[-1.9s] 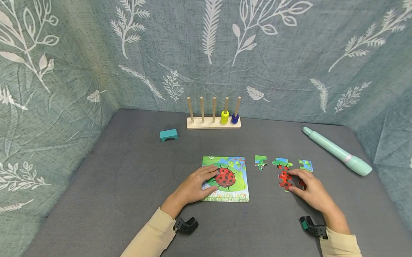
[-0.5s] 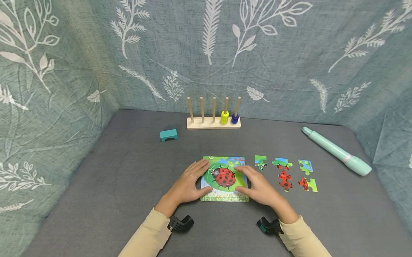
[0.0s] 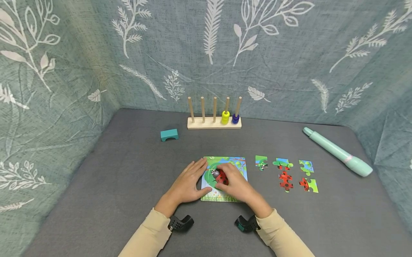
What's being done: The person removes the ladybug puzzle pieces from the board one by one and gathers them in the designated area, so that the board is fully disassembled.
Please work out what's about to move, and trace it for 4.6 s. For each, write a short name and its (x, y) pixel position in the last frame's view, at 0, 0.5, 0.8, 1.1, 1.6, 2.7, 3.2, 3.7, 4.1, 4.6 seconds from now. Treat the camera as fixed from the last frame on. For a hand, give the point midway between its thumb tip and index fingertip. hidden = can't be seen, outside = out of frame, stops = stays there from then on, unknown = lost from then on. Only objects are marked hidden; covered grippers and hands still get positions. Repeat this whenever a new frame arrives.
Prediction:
green puzzle piece with ladybug head: (212, 177) (212, 177) (213, 177) (213, 177) (215, 177) (260, 177) (264, 179) stops
right hand: (208, 175) (207, 177) (207, 177) (207, 176) (209, 175) (253, 176) (256, 178) (254, 177) (241, 183) (232, 189)

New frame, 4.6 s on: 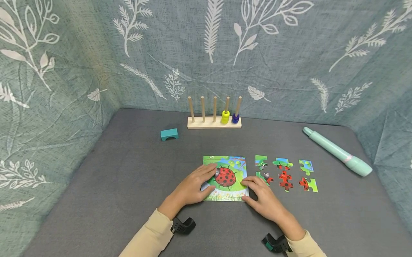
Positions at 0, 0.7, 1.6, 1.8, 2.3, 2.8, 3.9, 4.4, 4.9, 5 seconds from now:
lime green and white corner puzzle piece: (241, 193) (241, 192) (253, 189) (265, 191) (297, 199) (314, 204) stops
left hand: (208, 176) (219, 190) (218, 190) (218, 190) (219, 190) (219, 190) (219, 192) (214, 187) (206, 184) (206, 184)
right hand: (232, 188) (232, 189) (246, 188) (258, 191) (287, 198) (304, 203) (303, 198) (277, 192) (241, 189) (234, 188)

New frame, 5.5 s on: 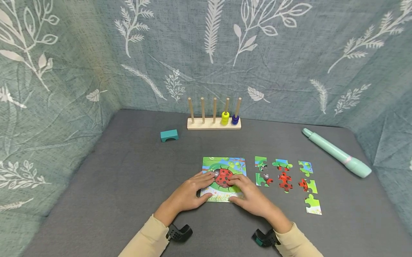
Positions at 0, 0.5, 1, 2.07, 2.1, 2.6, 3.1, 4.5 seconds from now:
white and green edge puzzle piece with two tabs: (225, 196) (225, 195) (224, 194) (279, 198) (281, 199) (289, 202) stops
right hand: (219, 189) (219, 190) (220, 189) (272, 196) (273, 196) (280, 200) (277, 195) (206, 189)

